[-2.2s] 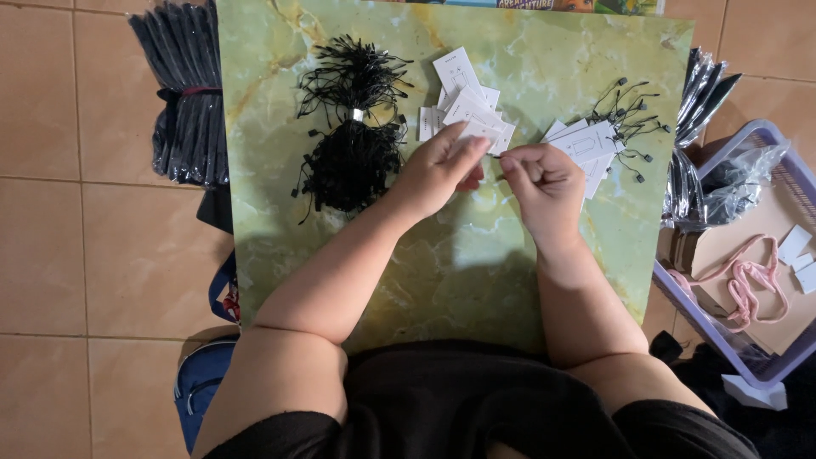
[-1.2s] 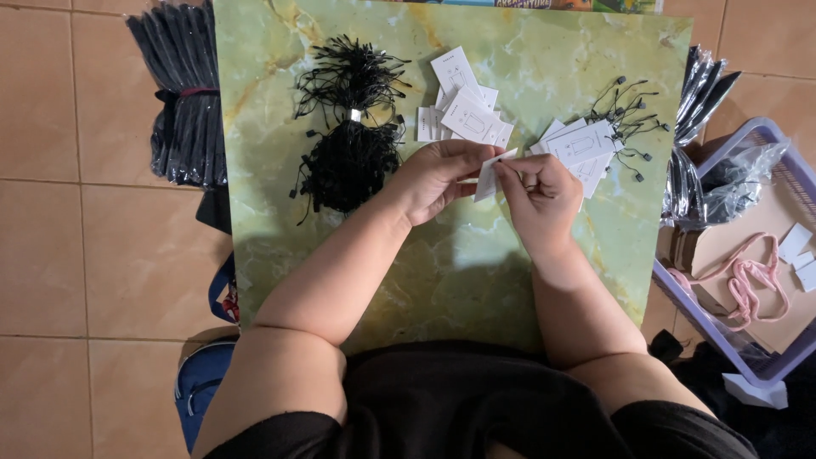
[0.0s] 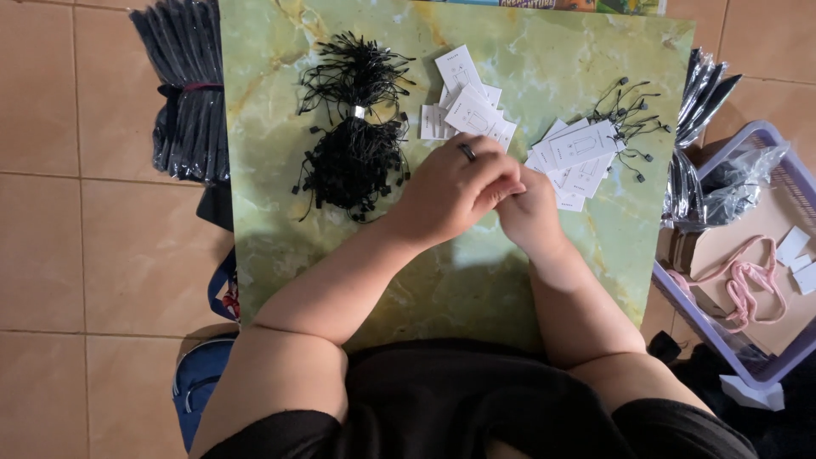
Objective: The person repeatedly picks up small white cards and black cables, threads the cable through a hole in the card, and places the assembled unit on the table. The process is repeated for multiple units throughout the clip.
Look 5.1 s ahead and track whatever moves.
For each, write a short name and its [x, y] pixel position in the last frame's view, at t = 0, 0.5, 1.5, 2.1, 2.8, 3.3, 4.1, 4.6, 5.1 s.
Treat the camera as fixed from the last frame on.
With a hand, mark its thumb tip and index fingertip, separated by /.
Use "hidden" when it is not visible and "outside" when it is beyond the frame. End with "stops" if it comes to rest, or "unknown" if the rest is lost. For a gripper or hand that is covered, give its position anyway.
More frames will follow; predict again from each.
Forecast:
bundle of black cables: [356, 128] [356, 128] [356, 128] [357, 131] [361, 128] [359, 133] [324, 138] [313, 146] [316, 150]
white card: [518, 181] [548, 175] [521, 192] stops
black cable: [533, 152] [561, 147] [600, 149] [600, 149] [600, 149] hidden hidden hidden hidden
left hand: [522, 186]/[519, 175] [530, 181]/[546, 135] [245, 63]/[259, 45] [355, 118]/[345, 96] [351, 101]/[345, 83] [370, 118]/[350, 62] [350, 118]/[346, 89] [340, 94]/[343, 52] [362, 107]/[344, 53]
right hand: [496, 176]/[490, 189] [587, 133]/[568, 144] [427, 159]/[425, 157] [419, 171]/[423, 173] [413, 214]/[409, 210] [385, 117]/[376, 94] [406, 77]/[405, 31] [352, 133]/[368, 85] [366, 109]/[355, 103]

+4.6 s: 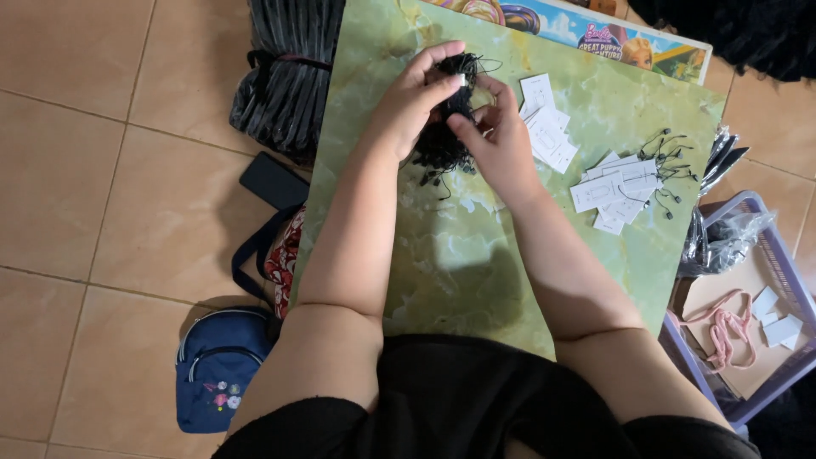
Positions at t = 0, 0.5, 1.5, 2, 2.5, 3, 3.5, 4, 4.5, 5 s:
bundle of black cables: [449, 115] [453, 118] [426, 102] [445, 109] [437, 117] [453, 125] [453, 125] [453, 125] [453, 125] [438, 132]
small bunch of black cables: hidden hidden [497, 151] [590, 202] [472, 143] [491, 164] [483, 163] [473, 168] [484, 177] hidden
black cable: hidden hidden hidden hidden hidden hidden [518, 134] [475, 99] [466, 88] [482, 86]
left hand: [460, 81]/[465, 48] [466, 99]/[463, 49] [412, 65]/[409, 28] [416, 78]/[427, 40] [406, 86]/[428, 53] [531, 140]/[543, 111] [500, 125]/[505, 120] [467, 59]/[463, 65] [438, 44]/[440, 50] [465, 63]/[465, 63]
right hand: [454, 119]/[477, 81] [470, 101]/[464, 93] [530, 164]/[527, 170] [631, 192]/[623, 199] [504, 136]/[496, 129] [520, 137]/[528, 123] [545, 148]/[545, 136] [489, 200]/[485, 192] [509, 209]/[557, 159] [416, 167]/[449, 118]

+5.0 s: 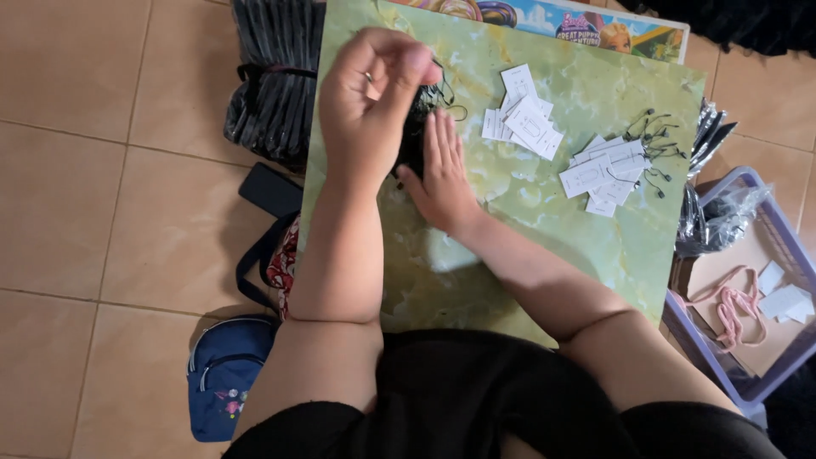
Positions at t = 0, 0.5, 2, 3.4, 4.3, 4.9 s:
bundle of black cables: [414, 128] [398, 117] stops
white card: hidden [535, 126] [535, 126] [538, 130] [532, 134] [517, 133]
black cable: [442, 77] [547, 178] [544, 164] [549, 178] [556, 159] [550, 160]
left hand: [424, 56]/[425, 56] [550, 164]/[546, 162] [539, 148]/[541, 112] [524, 148]/[549, 119] [522, 151]/[526, 137] [512, 116]/[531, 133]
right hand: [401, 166]/[430, 116] [558, 208]/[553, 212] [541, 140]/[551, 132] [542, 170]/[549, 163] [575, 140]/[583, 131] [554, 145]/[555, 143]

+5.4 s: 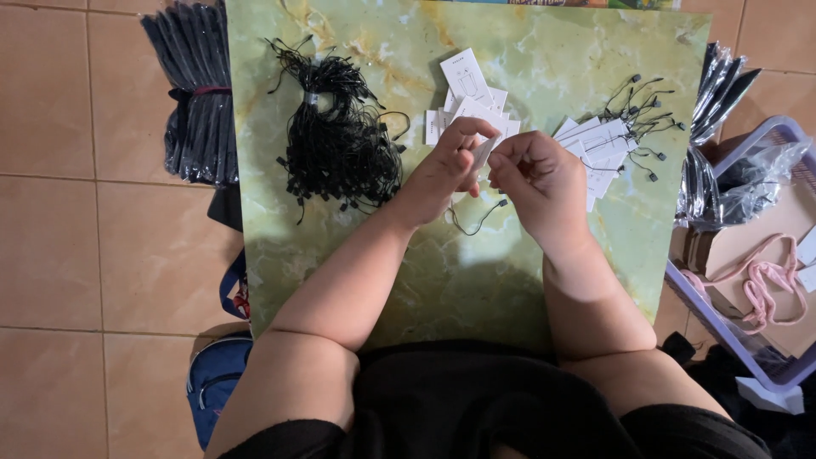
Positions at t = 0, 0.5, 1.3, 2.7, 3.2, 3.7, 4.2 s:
white card: [479, 150] [470, 136] [503, 136] hidden [573, 174] [556, 168] [556, 168]
black cable: [495, 172] [505, 178] [512, 159] [491, 183] [606, 144] [601, 155] hidden
black cable: [473, 231] [473, 231] [473, 231] [473, 231] [473, 231] [473, 231] [516, 238]
left hand: [460, 156]/[493, 131] [472, 131]/[472, 129] [484, 151]/[501, 145] [516, 189]/[497, 99] [565, 178]/[534, 195] [552, 148]/[545, 132] [497, 199]/[488, 206]
right hand: [495, 159]/[496, 162] [517, 152]/[510, 156] [514, 137]/[514, 145] [488, 160]/[478, 163] [621, 132]/[610, 132] [636, 104]/[696, 65] [566, 133]/[558, 121]

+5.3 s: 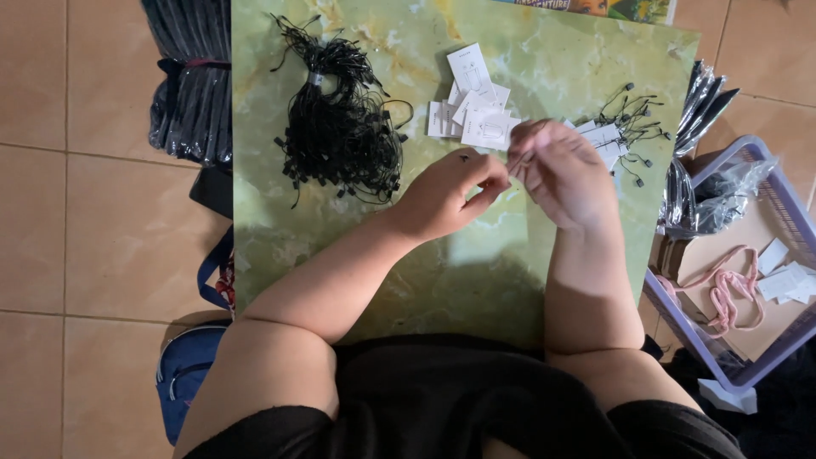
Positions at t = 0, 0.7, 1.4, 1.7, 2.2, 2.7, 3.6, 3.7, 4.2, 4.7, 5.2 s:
white card: [488, 130] [496, 128] [479, 128] [484, 120] [507, 144] [497, 179] [534, 171] [547, 174] [588, 142] [562, 167] [562, 167]
black cable: [510, 172] [538, 161] [520, 173] [521, 172] [524, 171] [520, 170] [569, 146] [540, 159] [606, 137] hidden hidden
left hand: [502, 184]/[505, 182] [501, 145]/[504, 112] [476, 151]/[475, 121] [499, 134]/[498, 119] [518, 153]/[531, 134] [520, 158]/[519, 162] [544, 173]/[564, 124] [553, 172]/[561, 160] [553, 170]/[566, 135] [443, 118]/[451, 86] [348, 72]/[358, 62]
right hand: [538, 141]/[521, 155] [550, 150]/[536, 132] [525, 163]/[521, 160] [522, 140]/[526, 142] [531, 139]/[532, 145] [507, 169]/[535, 163] [548, 147]/[539, 170] [570, 145]/[559, 160] [630, 127]/[625, 136] [585, 112]/[603, 91] [457, 155]/[471, 132]

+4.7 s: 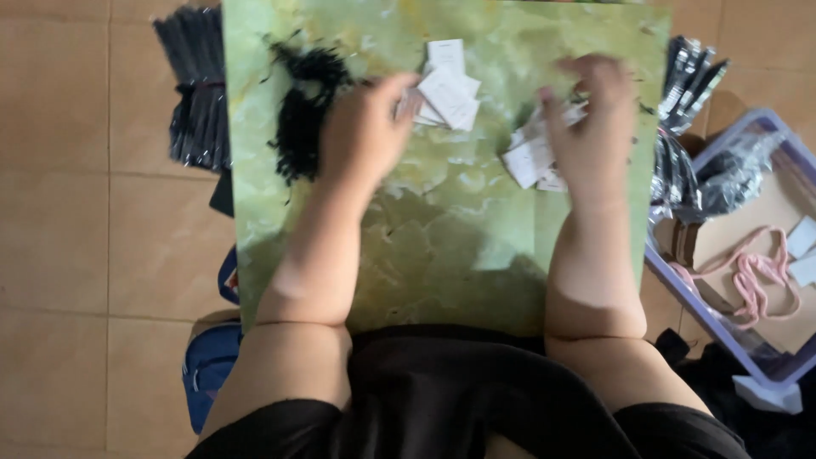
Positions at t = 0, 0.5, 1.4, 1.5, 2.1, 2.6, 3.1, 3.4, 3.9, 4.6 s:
white card: [447, 97] [447, 97] [447, 97] [447, 97] [447, 97] [447, 97] [470, 106] [476, 119] [480, 123] hidden
black cable: hidden hidden [457, 114] [481, 122] [526, 139] [503, 179] [490, 170] [498, 151] [502, 154] [465, 135]
left hand: [413, 107]/[418, 77] [307, 66]/[317, 57] [442, 131]/[465, 103] [455, 132]/[475, 128] [474, 172]/[476, 182] [446, 127]/[458, 83] [482, 118]/[476, 100] [485, 123]/[488, 115] [462, 109]/[491, 108] [460, 119]/[453, 117]
right hand: [548, 89]/[559, 66] [433, 142]/[442, 119] [473, 111]/[476, 120] [508, 104]/[510, 112] [580, 100]/[587, 108] [535, 141]/[541, 146] [491, 129]/[492, 130] [495, 127]/[495, 129] [490, 123]/[494, 128] [462, 142]/[463, 124]

